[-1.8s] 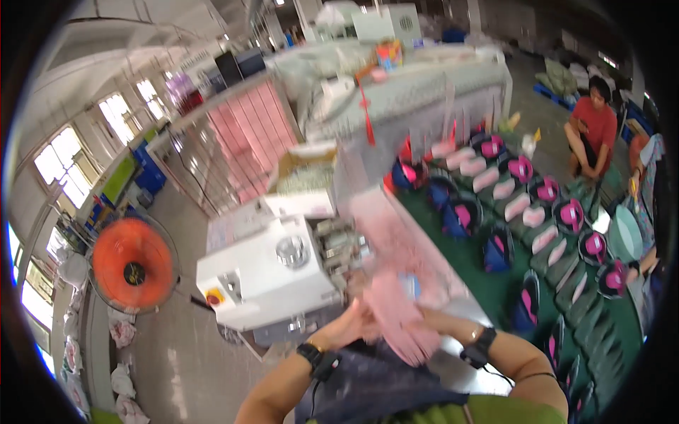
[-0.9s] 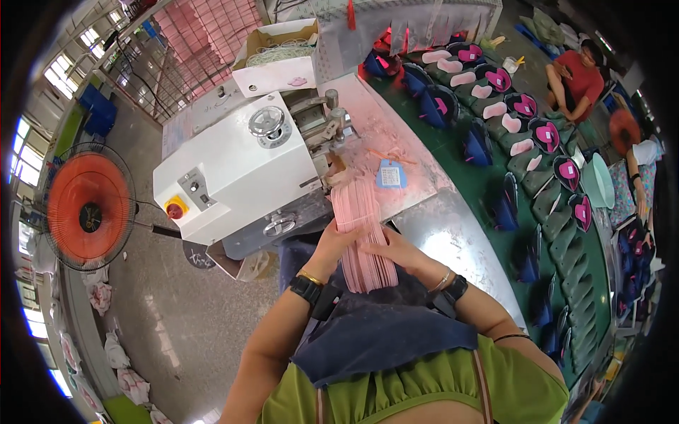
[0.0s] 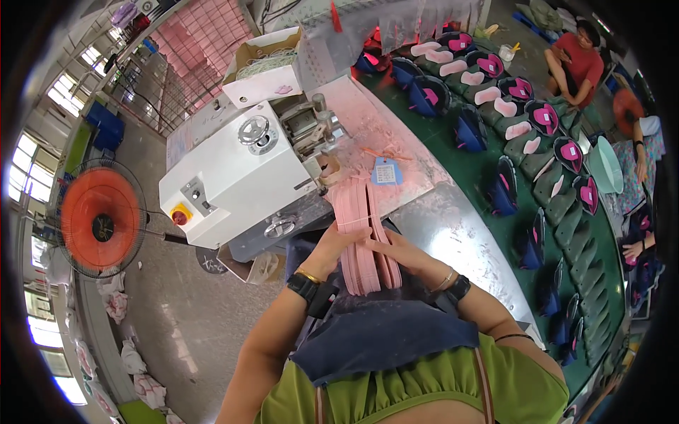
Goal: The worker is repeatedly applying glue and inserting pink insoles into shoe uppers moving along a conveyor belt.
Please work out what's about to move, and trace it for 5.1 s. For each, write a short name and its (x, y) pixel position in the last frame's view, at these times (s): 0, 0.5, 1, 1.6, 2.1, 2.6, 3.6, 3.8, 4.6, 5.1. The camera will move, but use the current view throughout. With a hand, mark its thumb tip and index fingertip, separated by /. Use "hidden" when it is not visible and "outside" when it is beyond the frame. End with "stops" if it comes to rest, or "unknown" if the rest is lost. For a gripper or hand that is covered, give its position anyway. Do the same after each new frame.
stack of pink insoles: (365, 233) (348, 237) (339, 268) (369, 278) (360, 237) (342, 247) (329, 249) (327, 251) (323, 248) (323, 248)
pink insole: hidden (380, 227) (388, 240) (407, 225) (433, 206) stops
pink insole: hidden hidden hidden hidden hidden (357, 242) (355, 113) (354, 152) (533, 148) (543, 155)
left hand: (366, 231)/(365, 217) (361, 245)/(360, 222) (349, 270)/(354, 252) (381, 290)/(388, 265) (365, 228)/(372, 222) (342, 234)/(349, 230) (326, 245)/(335, 239) (322, 246)/(329, 241) (318, 237)/(329, 242) (316, 237)/(325, 242)
right hand: (366, 244)/(361, 232) (371, 234)/(377, 212) (382, 253)/(380, 229) (411, 237)/(409, 222) (371, 233)/(386, 209) (349, 254)/(364, 224) (377, 151)/(382, 142) (367, 144)/(373, 141) (515, 160)/(521, 162) (535, 167)/(539, 166)

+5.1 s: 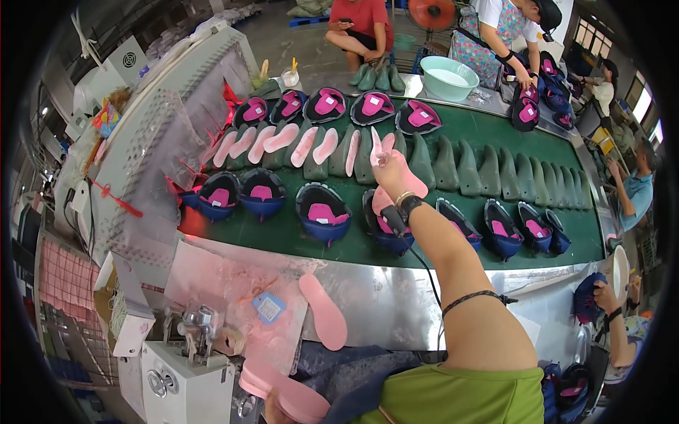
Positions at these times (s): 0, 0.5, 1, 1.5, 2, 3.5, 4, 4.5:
stack of pink insoles: (283, 391) (285, 391) (292, 395) (300, 399) (301, 400) (320, 398) (315, 401) (313, 405)
pink insole: (377, 146) (361, 155) stops
small bunch of pink insoles: (399, 172) (385, 180) (401, 176) (339, 287) (335, 319) (375, 326) stops
pink insole: hidden hidden hidden hidden hidden (342, 379) (304, 293) (281, 352)
left hand: (270, 391)/(282, 384) (274, 385)/(285, 381) (284, 361)/(294, 358) (290, 399)/(293, 389) (292, 402)/(295, 392) (314, 402)/(308, 381) (311, 402)/(305, 373) (305, 408)/(310, 389)
right hand: (378, 166)/(381, 160) (387, 156)/(397, 159) (397, 165)/(403, 159) (351, 288)/(343, 265) (339, 322)/(329, 300) (302, 335)/(301, 316) (329, 277)/(330, 264) (319, 337)/(314, 326)

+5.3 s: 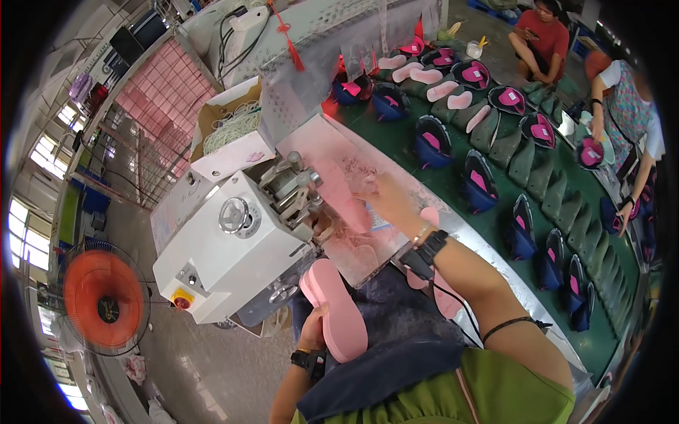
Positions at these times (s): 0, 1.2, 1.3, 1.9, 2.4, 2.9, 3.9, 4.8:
stack of pink insoles: (335, 310) (333, 305) (333, 304) (340, 310) (361, 301) (339, 309) stops
small bunch of pink insoles: (446, 295) (446, 295) (446, 295) (442, 280) (412, 273) (380, 275) hidden hidden
pink insole: (342, 195) (537, 155) (538, 153) (523, 148) stops
pink insole: hidden (445, 282) (445, 282) (445, 283) (423, 284) (390, 275) (353, 198) (507, 140)
left hand: (326, 305)/(336, 295) (317, 296)/(334, 289) (316, 296)/(334, 289) (330, 302)/(342, 288) (354, 299)/(358, 282) (333, 310)/(341, 296) (332, 312)/(338, 297) (335, 307)/(346, 290)
right hand: (361, 190)/(369, 181) (520, 170)/(523, 164) (516, 168)/(519, 162) (441, 277)/(455, 261) (420, 269)/(420, 241) (387, 245)/(386, 230) (372, 156)/(373, 143) (490, 153)/(496, 152)

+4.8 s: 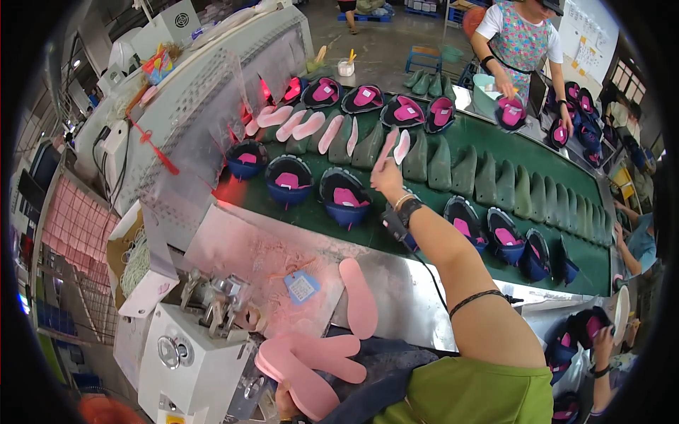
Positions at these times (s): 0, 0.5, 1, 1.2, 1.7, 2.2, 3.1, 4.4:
stack of pink insoles: (297, 382) (302, 377) (306, 391) (306, 391) (306, 394) (304, 400) (308, 406) (306, 408)
pink insole: (385, 152) (359, 164) stops
pink insole: (331, 347) (341, 339) (330, 357) (328, 360) (323, 324) (319, 319) (233, 274) (436, 151)
pink insole: (333, 364) (339, 358) (342, 367) (342, 372) hidden hidden (316, 358) (316, 358)
left hand: (291, 378)/(295, 358) (297, 384)/(297, 365) (294, 397)/(301, 378) (294, 396)/(300, 379) (296, 399)/(297, 374) (294, 404)/(295, 379) (296, 411)/(303, 393) (288, 410)/(294, 396)
right hand: (375, 171)/(381, 166) (321, 242)/(317, 241) (337, 366)/(337, 355) (343, 367)/(326, 363) (339, 324)/(334, 316) (316, 303)/(311, 298) (269, 286)/(268, 266) (438, 169)/(438, 163)

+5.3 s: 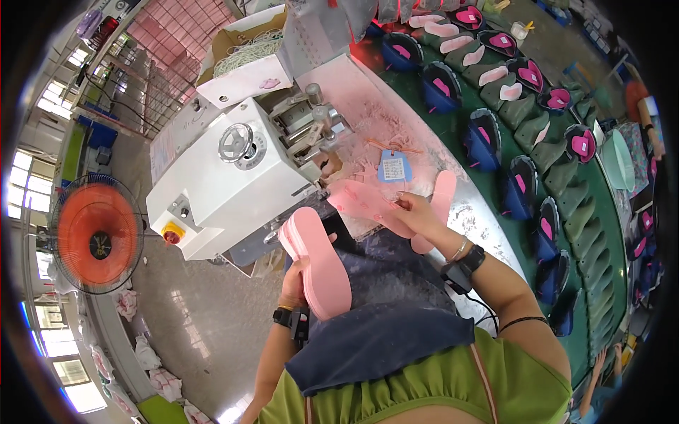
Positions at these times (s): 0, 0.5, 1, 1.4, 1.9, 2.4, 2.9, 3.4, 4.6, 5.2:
stack of pink insoles: (317, 262) (328, 258) (338, 255) (321, 269) (321, 270) (310, 268) (328, 259) (332, 249) (321, 286) (306, 281)
pink insole: (371, 207) (385, 219) (387, 193) (373, 168) (376, 99) (365, 87) (530, 114) (514, 94) stops
pink insole: hidden hidden hidden hidden hidden hidden hidden hidden (349, 148) (330, 126)
left hand: (309, 257)/(323, 238) (319, 256)/(330, 245) (325, 250)/(338, 243) (311, 266)/(325, 245) (308, 265)/(322, 252) (296, 264)/(310, 255) (315, 246)/(330, 248) (319, 239)/(337, 232) (313, 282)/(323, 269) (295, 277)/(306, 274)
right hand: (392, 211)/(391, 199) (412, 197)/(407, 194) (385, 196)/(395, 185) (367, 160)/(364, 138) (393, 125)/(401, 107) (351, 115)/(355, 119) (515, 125)/(520, 124) (363, 209)/(364, 202) (363, 156)/(369, 133) (333, 143)/(336, 145)

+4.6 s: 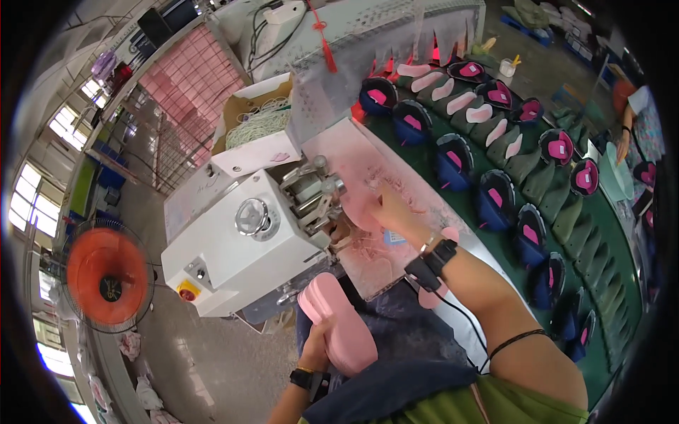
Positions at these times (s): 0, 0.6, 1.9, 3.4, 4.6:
stack of pink insoles: (338, 322) (322, 322) (354, 294) (380, 317) (369, 326)
pink insole: (359, 199) (341, 181) hidden hidden hidden
navy shoe upper with pink lining: (533, 233) (533, 233) (533, 233) (526, 341) (525, 351)
left hand: (330, 318)/(339, 307) (313, 317)/(322, 316) (353, 287)/(354, 286) (371, 306)/(384, 302) (359, 315)/(376, 312)
right hand: (371, 205)/(375, 186) (345, 196)/(346, 197) (476, 276)/(475, 263) (516, 350)/(518, 348) (577, 352)/(578, 348)

